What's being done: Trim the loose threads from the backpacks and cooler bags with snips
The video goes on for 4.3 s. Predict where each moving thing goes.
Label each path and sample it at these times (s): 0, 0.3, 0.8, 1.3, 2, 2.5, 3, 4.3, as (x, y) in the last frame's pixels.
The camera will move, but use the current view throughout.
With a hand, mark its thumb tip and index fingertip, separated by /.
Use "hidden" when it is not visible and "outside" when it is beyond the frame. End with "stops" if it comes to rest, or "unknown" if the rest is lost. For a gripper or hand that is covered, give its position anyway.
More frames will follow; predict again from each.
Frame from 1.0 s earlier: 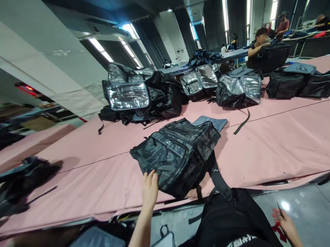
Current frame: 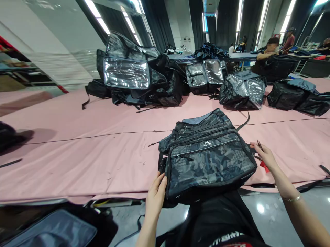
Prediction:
black camouflage backpack with grey lining: (207, 156) (208, 157) (208, 159) (221, 158) (212, 160) (211, 160) (219, 160) (219, 159)
thread snips with red ribbon: (261, 149) (252, 150) (256, 152) (258, 131) (198, 181) (199, 181) (260, 142) (286, 142)
left hand: (166, 178)/(166, 175) (163, 180)/(162, 176) (160, 188)/(162, 188) (198, 188)/(193, 181) (190, 185)/(193, 186) (180, 189)/(184, 192) (178, 184)/(180, 178) (203, 190)/(199, 197)
right hand: (253, 146)/(250, 145) (244, 150)/(245, 151) (247, 153)/(249, 150) (254, 134)/(258, 128) (199, 184)/(203, 181) (201, 184)/(204, 180) (254, 140)/(258, 143) (280, 141)/(282, 146)

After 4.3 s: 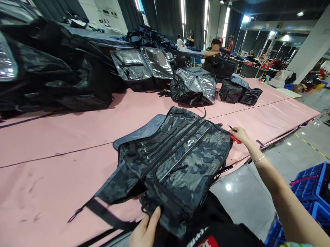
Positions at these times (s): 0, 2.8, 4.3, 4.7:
black camouflage backpack with grey lining: (175, 165) (133, 193) (150, 229) (144, 210)
thread snips with red ribbon: (233, 131) (234, 160) hidden hidden
right hand: (229, 131)/(231, 134) (226, 157)/(219, 149) unknown

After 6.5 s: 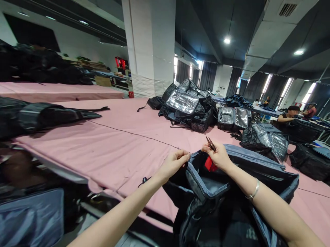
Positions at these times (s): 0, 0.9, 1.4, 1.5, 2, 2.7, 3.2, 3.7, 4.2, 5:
black camouflage backpack with grey lining: (235, 199) (239, 201) (241, 202) (241, 203) (238, 204) (240, 205) (241, 206) (242, 206) (242, 207) (249, 230)
thread snips with red ribbon: (211, 145) (205, 160) (210, 150) (211, 147) (213, 144) (214, 143) (214, 143) (212, 155) (214, 153) (224, 211)
left hand: (192, 156)/(191, 158) (192, 150)/(190, 154) (183, 144)/(185, 140) (187, 145)/(189, 137) (202, 150)/(202, 152) (204, 150)/(202, 146) (203, 148)/(202, 150) (204, 147)/(198, 150) (199, 143)/(195, 148) (182, 190)/(188, 191)
right hand: (203, 147)/(203, 151) (201, 160)/(205, 159) (207, 151)/(208, 154) (206, 152)/(209, 148) (210, 148)/(210, 151) (211, 145)/(212, 150) (212, 144)/(213, 145) (210, 156)/(211, 154) (210, 154)/(210, 154) unknown

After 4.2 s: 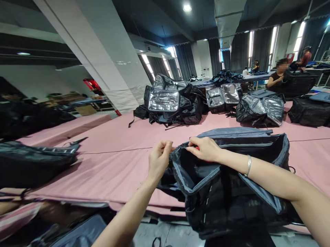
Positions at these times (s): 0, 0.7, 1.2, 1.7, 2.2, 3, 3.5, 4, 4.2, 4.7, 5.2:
black camouflage backpack with grey lining: (232, 187) (238, 208) (238, 209) (234, 206) (236, 206) (224, 195) (220, 194) (216, 196) (219, 193) (219, 195) (222, 196)
thread snips with red ribbon: (192, 146) (207, 203) outside outside outside (187, 169) (181, 170) stops
left hand: (170, 143)/(171, 148) (159, 199)/(166, 197) (162, 191)/(165, 196) outside (160, 179)/(157, 170) (166, 175)/(171, 166) (170, 184)/(174, 184) (148, 190)/(155, 195) (163, 188)/(167, 186) (159, 193)/(167, 191) (156, 193)/(161, 188)

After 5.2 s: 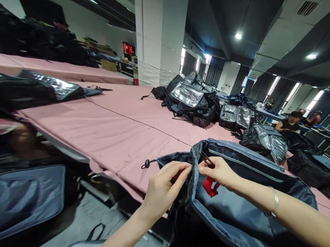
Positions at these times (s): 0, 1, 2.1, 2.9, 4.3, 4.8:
thread snips with red ribbon: (208, 161) (204, 166) (201, 169) (202, 169) (208, 175) (206, 182)
left hand: (188, 172)/(191, 170) (187, 174)/(191, 173) (187, 176)/(189, 174) (185, 173)/(187, 174) (189, 184)/(189, 191) (189, 184)/(189, 191)
right hand: (198, 171)/(202, 173) (206, 169)/(208, 164) (194, 175)/(200, 173) (193, 176)/(199, 178) (203, 179)/(206, 175) (207, 188)/(215, 184)

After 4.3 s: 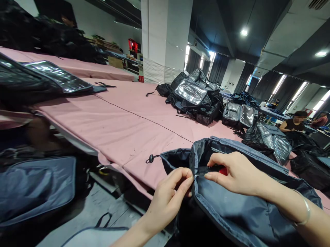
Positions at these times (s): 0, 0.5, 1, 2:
thread snips with red ribbon: (210, 170) (209, 177) (208, 179) (205, 154)
left hand: (192, 179)/(192, 186) (192, 179)/(192, 185) (196, 180)/(194, 185) (192, 165)/(196, 160)
right hand: (206, 175)/(209, 170) (210, 183)/(218, 180) (210, 184)/(217, 181) (196, 162)/(203, 164)

